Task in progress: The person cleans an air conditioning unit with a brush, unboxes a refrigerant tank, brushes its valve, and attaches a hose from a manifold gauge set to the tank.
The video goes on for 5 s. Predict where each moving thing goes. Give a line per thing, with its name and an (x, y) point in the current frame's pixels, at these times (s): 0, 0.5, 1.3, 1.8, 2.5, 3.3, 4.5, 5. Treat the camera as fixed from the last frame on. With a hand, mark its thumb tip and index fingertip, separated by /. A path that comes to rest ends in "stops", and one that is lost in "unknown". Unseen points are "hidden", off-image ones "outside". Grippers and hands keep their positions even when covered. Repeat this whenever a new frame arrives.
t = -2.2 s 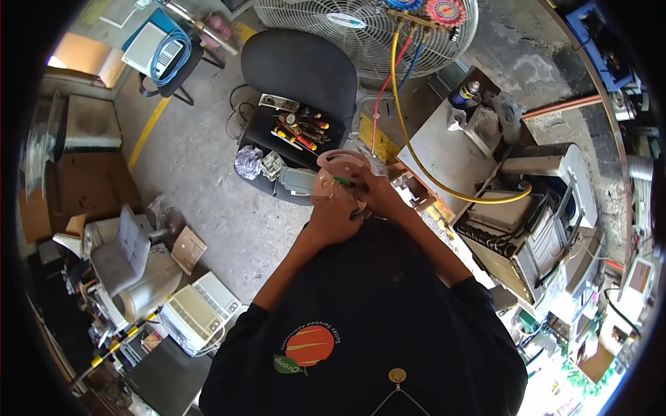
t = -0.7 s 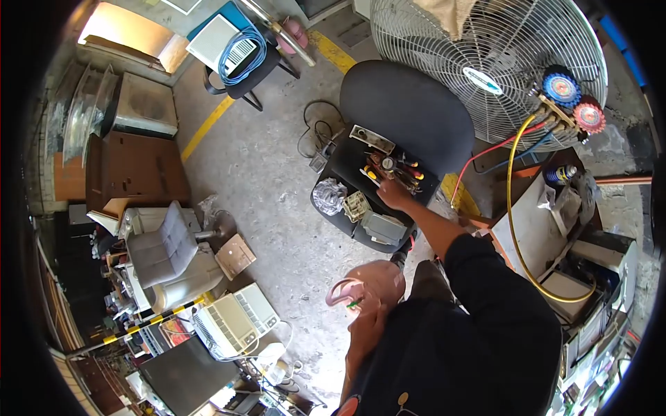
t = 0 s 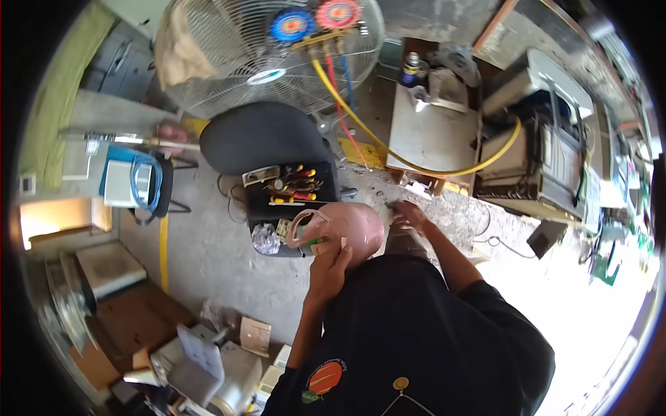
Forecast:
pink refrigerant tank: (344, 231) (371, 185) (447, 116) (447, 120) (443, 123) (446, 123) (448, 126) (463, 135)
left hand: (346, 247)/(348, 252) (394, 199)/(381, 200) (484, 95)/(467, 100) (493, 138)/(475, 147) (432, 131)/(433, 126) (459, 131)/(448, 117) (458, 144)/(444, 134) (474, 145)/(458, 122)
right hand: (398, 200)/(392, 207) (432, 187)/(401, 177) (482, 206)/(468, 186) (455, 153)/(447, 143) (431, 174)/(427, 162) (444, 162)/(444, 155) (450, 163)/(454, 151) (535, 235)/(522, 219)

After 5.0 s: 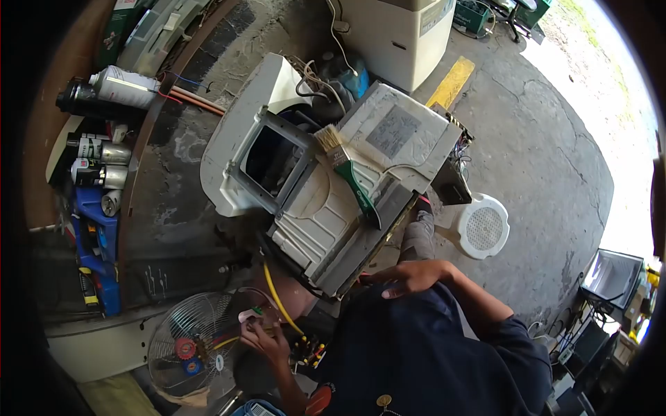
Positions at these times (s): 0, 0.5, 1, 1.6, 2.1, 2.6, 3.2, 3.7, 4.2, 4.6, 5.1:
red manifold gauge hose: (224, 348) (224, 348) (224, 348) (224, 348) (224, 348) (224, 348) (246, 330) (236, 338) (288, 327) (316, 332) (292, 354)
left hand: (276, 322)/(260, 320) (263, 326)/(252, 327) (264, 309)/(254, 312) (268, 302)/(261, 305) (263, 327)/(266, 325) (256, 342)/(258, 339) (252, 315)/(251, 316) (252, 321)/(250, 322) (322, 317)/(325, 317) (356, 321)/(359, 321) (339, 315)/(344, 315)
right hand: (385, 297)/(372, 282) (510, 137)/(503, 153) (502, 252)/(499, 257) (499, 194)/(495, 197) (456, 232)/(457, 232) (344, 317)/(343, 306) (324, 338)/(323, 328) (344, 331)/(346, 322) (373, 317)/(373, 310) (406, 306)/(408, 306) (321, 334)/(322, 335)

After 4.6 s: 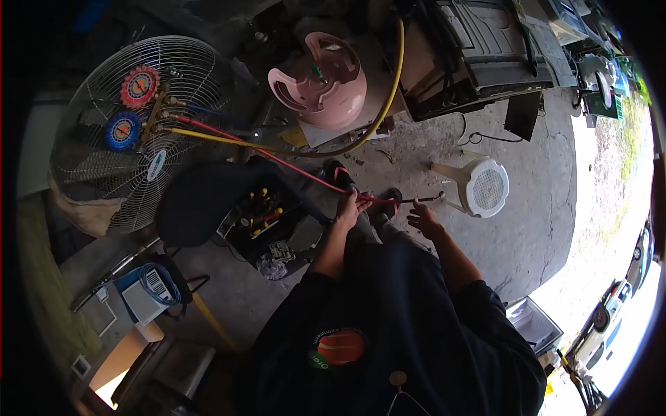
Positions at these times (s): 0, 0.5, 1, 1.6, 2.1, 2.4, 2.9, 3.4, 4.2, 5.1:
red manifold gauge hose: (310, 176) (301, 162) (272, 136) (270, 127) (275, 114) (274, 120) (279, 124) (280, 126) (279, 122) hidden
left hand: (354, 189)/(358, 191) (350, 167)/(357, 170) (322, 142)/(324, 148) (334, 82)/(322, 86) (331, 73)/(317, 71) (333, 80)/(316, 80) (337, 74)/(321, 80) (334, 84)/(319, 90) (336, 75)/(318, 81) (308, 91)/(282, 86)
right hand: (416, 201)/(412, 205) (374, 151)/(367, 157) (374, 110)/(366, 113) (368, 94)/(362, 102) (363, 103)/(359, 94) (361, 106)/(359, 101) (372, 92)/(373, 90) (366, 100)/(370, 95) (368, 96)/(370, 95) (373, 98)/(368, 91)

